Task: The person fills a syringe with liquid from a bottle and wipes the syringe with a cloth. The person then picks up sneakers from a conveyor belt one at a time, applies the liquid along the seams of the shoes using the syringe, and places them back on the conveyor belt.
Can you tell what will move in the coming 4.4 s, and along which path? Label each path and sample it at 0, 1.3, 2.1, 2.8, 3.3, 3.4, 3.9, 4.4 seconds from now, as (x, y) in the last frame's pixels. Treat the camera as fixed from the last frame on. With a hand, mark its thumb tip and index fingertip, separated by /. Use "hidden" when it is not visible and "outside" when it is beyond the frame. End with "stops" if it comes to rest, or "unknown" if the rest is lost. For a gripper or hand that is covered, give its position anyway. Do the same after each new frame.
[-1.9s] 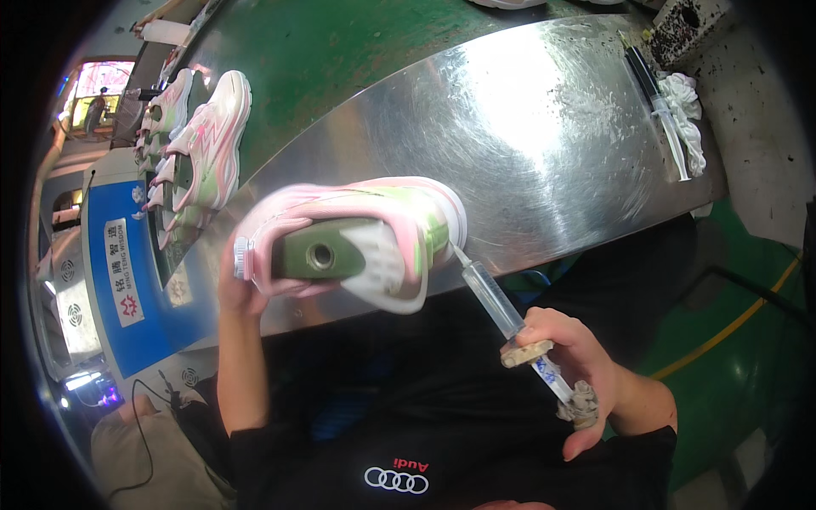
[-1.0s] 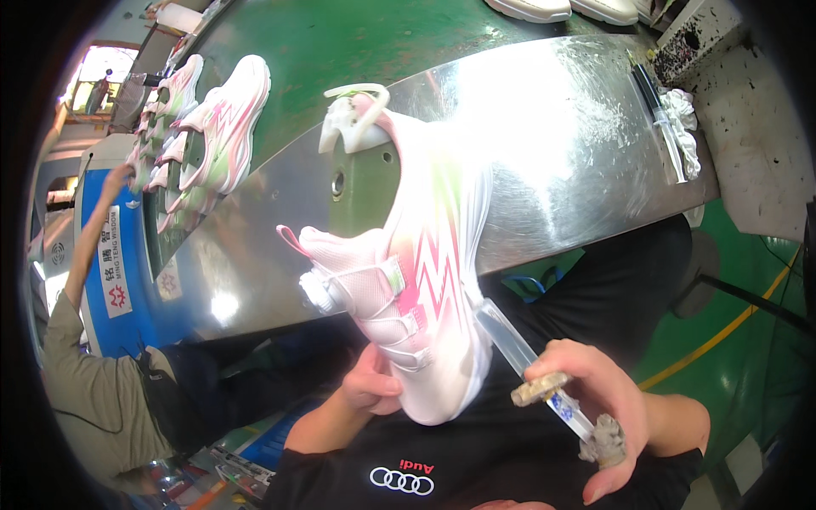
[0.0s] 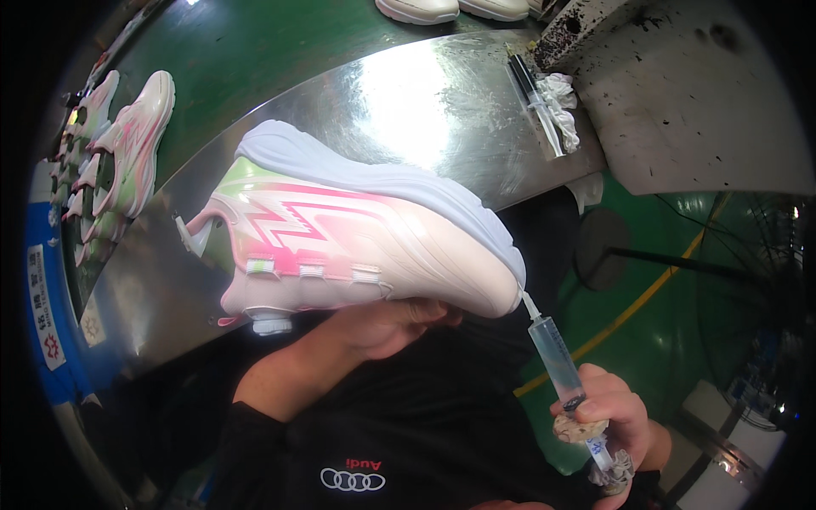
clear syringe with padded plunger: (571, 395) (505, 369) (466, 157) (467, 152) (483, 162) (473, 161) (504, 162) (523, 185)
pink and white sneaker: (363, 232) (364, 197) (307, 47) outside stops
pink and white sneaker: (138, 143) (138, 143) (138, 143) (139, 134) (179, 158) (181, 186) (284, 168) (284, 146)
left hand: (434, 313)/(452, 275) (435, 263)/(472, 233) (280, 131)/(304, 111) (140, 175)/(123, 165) (166, 196)/(131, 169) (191, 244)/(140, 205) (208, 130)/(220, 145) (212, 94)/(219, 46)
right hand: outside/(578, 414) (463, 438)/(488, 396) (437, 219)/(462, 136) (437, 214)/(469, 132) (456, 204)/(484, 132) (453, 203)/(477, 131) (512, 220)/(506, 131) (556, 290)/(519, 150)

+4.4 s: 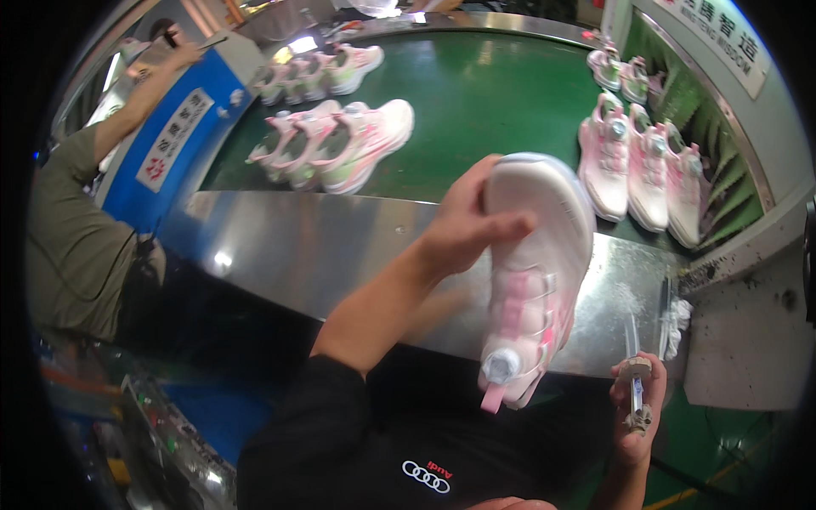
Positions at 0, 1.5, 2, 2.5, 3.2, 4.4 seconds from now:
clear syringe with padded plunger: (635, 372) (611, 367) (609, 369) (589, 398) (581, 423) (549, 403)
pink and white sneaker: (533, 274) (503, 320) (502, 300) (497, 293) (490, 298) (474, 320)
left hand: (532, 218)/(527, 170) (486, 319)/(505, 239) (466, 257)/(485, 208) (450, 215)/(491, 206) (453, 187)/(491, 195) (387, 339)/(398, 325)
right hand: (626, 435)/(640, 349) (707, 477)/(632, 358) (680, 473)/(628, 359) (642, 478)/(596, 385) (613, 509)/(589, 418) (537, 492)/(552, 398)

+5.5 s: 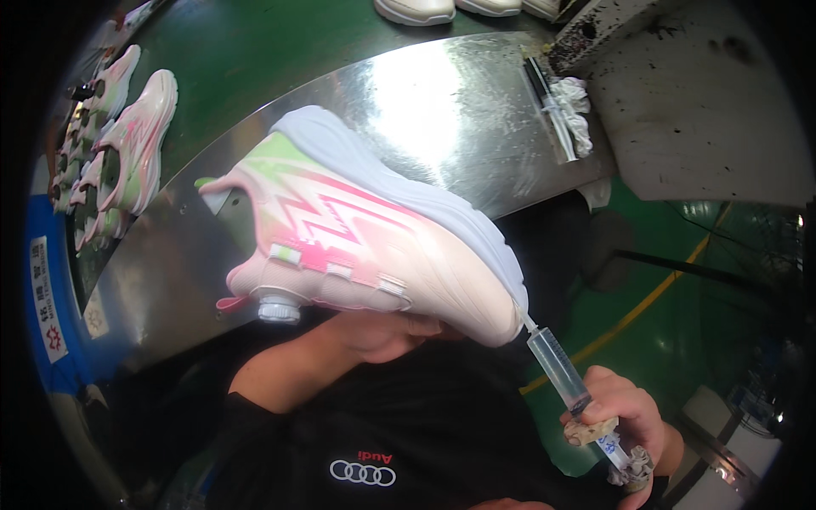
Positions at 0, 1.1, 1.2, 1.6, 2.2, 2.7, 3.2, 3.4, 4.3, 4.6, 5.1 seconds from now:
clear syringe with padded plunger: (579, 405) (543, 378) (537, 377) (525, 372) (507, 173) (493, 150) (495, 153) (491, 150) (511, 162) (507, 173) (536, 184)
pink and white sneaker: (370, 232) (394, 198) (391, 192) (388, 183) (313, 238) outside stops
pink and white sneaker: (138, 143) (138, 143) (138, 143) (138, 143) (138, 143) (138, 143) (139, 133) (147, 131) (224, 197) (256, 179) (283, 163)
left hand: (434, 330)/(458, 288) (468, 269)/(490, 236) (466, 267)/(493, 228) (461, 260)/(491, 224) (290, 373)/(313, 292) (228, 139)/(247, 122) (121, 201)/(109, 195) (142, 178)/(123, 167) (220, 293)/(179, 228) (190, 128)/(201, 135) (178, 129)/(186, 77)
right hand: outside/(583, 419) (500, 450)/(525, 400) (495, 442)/(518, 399) (488, 430)/(508, 390) (470, 233)/(510, 154) (451, 210)/(495, 128) (449, 216)/(493, 132) (447, 217)/(487, 133) (486, 233)/(510, 142) (523, 246)/(512, 142) (604, 318)/(529, 143)

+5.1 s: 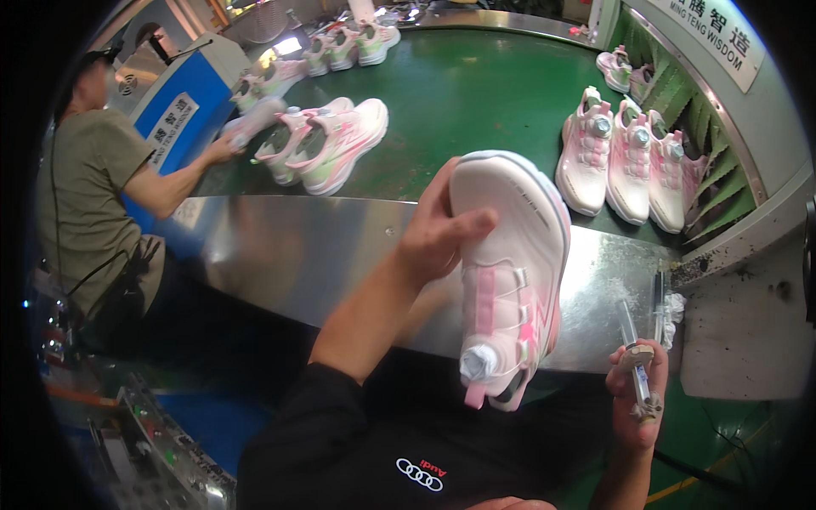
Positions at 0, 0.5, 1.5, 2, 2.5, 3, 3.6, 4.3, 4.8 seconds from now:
clear syringe with padded plunger: (636, 360) (628, 367) (617, 367) (605, 364) (587, 392) (582, 417) (574, 408) (546, 399) (543, 425)
pink and white sneaker: (513, 274) (505, 317) (501, 313) (491, 294) (487, 285) (477, 293) (472, 298) (449, 313) (494, 335)
left hand: (493, 214)/(490, 170) (481, 311)/(494, 226) (477, 310)/(492, 224) (453, 244)/(473, 195) (442, 195)/(486, 198) (440, 183)/(482, 190) (439, 196)/(467, 213) (359, 314)/(363, 293) (410, 417)/(442, 380)
right hand: (643, 434)/(640, 336) (726, 463)/(648, 353) (717, 470)/(638, 355) (675, 461)/(618, 354) (642, 470)/(595, 384) (628, 488)/(591, 412) (604, 490)/(580, 405) (537, 486)/(547, 395) outside/(543, 419)

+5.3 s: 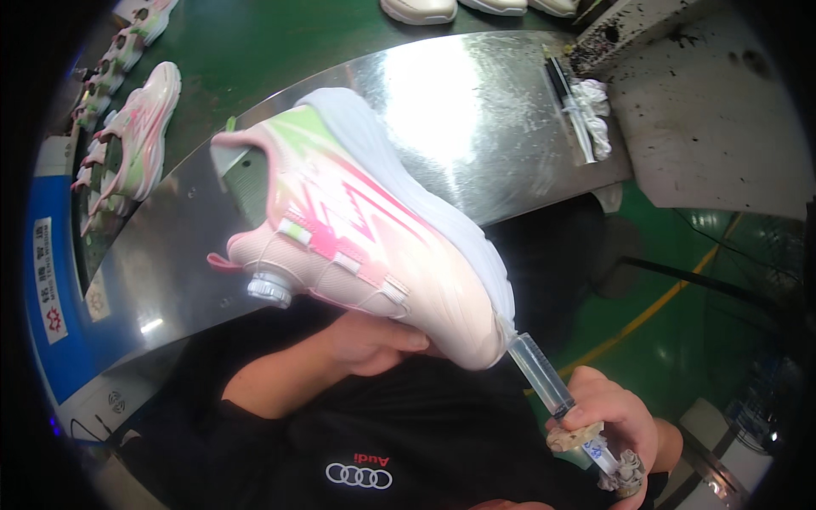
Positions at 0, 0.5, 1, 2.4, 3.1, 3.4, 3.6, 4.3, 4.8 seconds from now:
clear syringe with padded plunger: (564, 411) (599, 405) (560, 395) (531, 160) (523, 139) (519, 142) (515, 140) (532, 167) (536, 195)
pink and white sneaker: (370, 229) (414, 213) (419, 194) (341, 208) outside stops
pink and white sneaker: (144, 133) (144, 133) (144, 133) (144, 133) (144, 133) (165, 112) (164, 113) (238, 186) (249, 175)
left hand: (422, 341)/(452, 291) (468, 294)/(491, 260) (490, 271)/(507, 241) (317, 337)/(340, 252) (149, 184)/(141, 183) (170, 138)/(149, 127) (163, 139)/(139, 123) (161, 200)/(160, 173) (209, 75)/(231, 79)
right hand: outside/(566, 418) outside/(599, 427) (506, 489)/(543, 417) (490, 226)/(531, 148) (481, 204)/(522, 127) (477, 203)/(519, 129) (474, 199)/(516, 128) (516, 244)/(530, 148) (526, 284)/(538, 156)

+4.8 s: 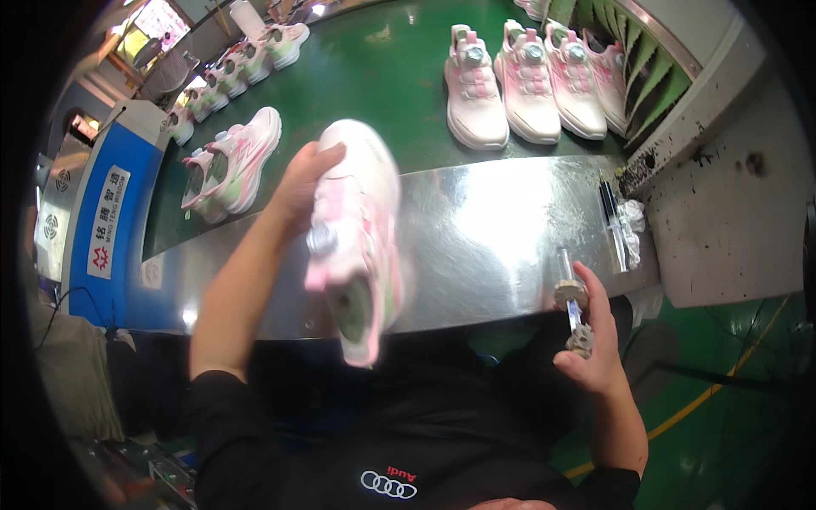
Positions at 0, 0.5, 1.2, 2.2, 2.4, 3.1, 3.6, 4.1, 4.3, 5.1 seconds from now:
clear syringe with padded plunger: (571, 297) (572, 289) (473, 306) (510, 314) (510, 320) (515, 378) (517, 386) (506, 361) (488, 357) (479, 382)
pink and white sneaker: (354, 236) (408, 264) (426, 299) (400, 271) (394, 265) (391, 265) (386, 273) (371, 283) (356, 281) (387, 314)
left hand: (344, 146)/(357, 153) (339, 226)/(353, 168) (352, 304)/(358, 209) (331, 232)/(345, 172) (323, 211)/(350, 169) (321, 172)/(361, 166) (318, 172)/(355, 166) (292, 253)/(322, 232) (269, 291)/(284, 257) (357, 407)/(381, 357)
right hand: (552, 361)/(579, 268) (697, 416)/(578, 263) (668, 419)/(478, 291) (629, 440)/(520, 300) (620, 426)/(515, 311) (588, 457)/(523, 372) (588, 464)/(521, 382) (558, 446)/(505, 355) (521, 452)/(486, 353) (512, 487)/(479, 380)

